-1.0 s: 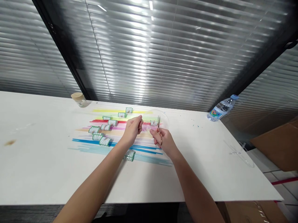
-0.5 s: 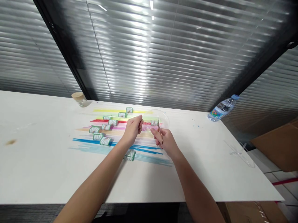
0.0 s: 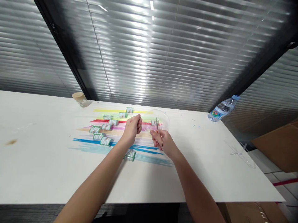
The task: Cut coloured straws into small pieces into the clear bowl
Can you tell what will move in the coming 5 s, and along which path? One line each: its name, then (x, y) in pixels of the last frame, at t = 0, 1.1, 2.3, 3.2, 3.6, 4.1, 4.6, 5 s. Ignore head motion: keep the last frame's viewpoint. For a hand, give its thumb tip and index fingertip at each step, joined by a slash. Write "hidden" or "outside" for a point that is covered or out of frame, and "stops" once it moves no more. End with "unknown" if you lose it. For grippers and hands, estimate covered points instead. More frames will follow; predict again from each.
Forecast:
left hand: (142, 115)/(138, 124) (147, 117)/(140, 126) (149, 119)/(142, 128) (148, 119)/(142, 128) (147, 118)/(142, 127) (150, 119)/(145, 129) stops

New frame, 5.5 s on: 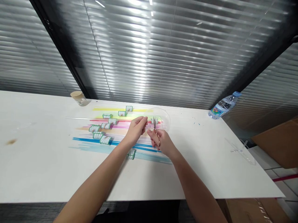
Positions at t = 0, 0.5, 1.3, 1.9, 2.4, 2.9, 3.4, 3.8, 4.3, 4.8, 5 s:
small gold-handled scissors: (155, 129) (158, 128) (155, 129) (155, 130) (155, 129) (154, 130) (154, 130) (154, 129) (161, 124) stops
translucent white straw: (111, 120) (111, 120) (109, 117) (108, 117) (109, 116) (110, 113) (110, 114) (111, 114) (115, 112) (133, 106) (135, 108)
left hand: (149, 117)/(143, 126) (150, 118)/(144, 126) (149, 118)/(145, 126) (149, 117)/(144, 125) (149, 118)/(145, 126) (151, 120)/(146, 128) (152, 120)/(147, 127) (151, 120)/(146, 127) (152, 122)/(147, 130) (149, 117)/(144, 126) (144, 114)/(139, 121)
right hand: (147, 131)/(154, 141) (150, 127)/(154, 139) (148, 129)/(153, 140) (146, 132)/(154, 140) (146, 133)/(156, 141) (145, 134)/(154, 141) (146, 131)/(155, 142) (146, 132)/(155, 143) (152, 127)/(152, 130) (155, 127)/(156, 131) (155, 126)/(157, 132)

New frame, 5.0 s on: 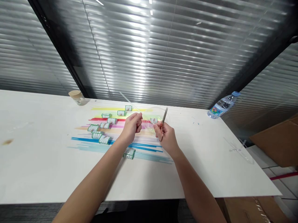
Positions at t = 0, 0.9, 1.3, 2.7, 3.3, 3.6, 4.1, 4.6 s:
small gold-handled scissors: (163, 123) (156, 127) (159, 126) (160, 125) (157, 126) stops
translucent white straw: (135, 107) (139, 120) (145, 121) stops
left hand: (144, 113)/(139, 121) (143, 112)/(141, 114) (146, 116)/(146, 117) (144, 113)/(144, 115) (147, 116)/(147, 118) stops
right hand: (155, 126)/(157, 131) (147, 129)/(154, 138) (151, 127)/(154, 135) (150, 127)/(157, 136) (148, 129)/(156, 138) stops

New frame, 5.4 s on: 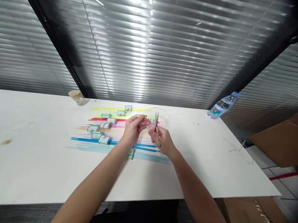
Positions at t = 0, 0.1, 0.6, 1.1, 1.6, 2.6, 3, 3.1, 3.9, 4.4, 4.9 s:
translucent white straw: (144, 121) (144, 121) (144, 122) (144, 121) (144, 122) (142, 120) (142, 120) (142, 120) (138, 117) (136, 113) (136, 114)
left hand: (146, 115)/(146, 117) (146, 115)/(146, 117) (145, 115)/(147, 118) (145, 115)/(146, 118) (144, 114)/(145, 116) (150, 118)/(150, 119) (150, 118)/(150, 119) (150, 118)/(150, 119) (149, 118)/(149, 117) (144, 114)/(141, 115) (144, 115)/(140, 114)

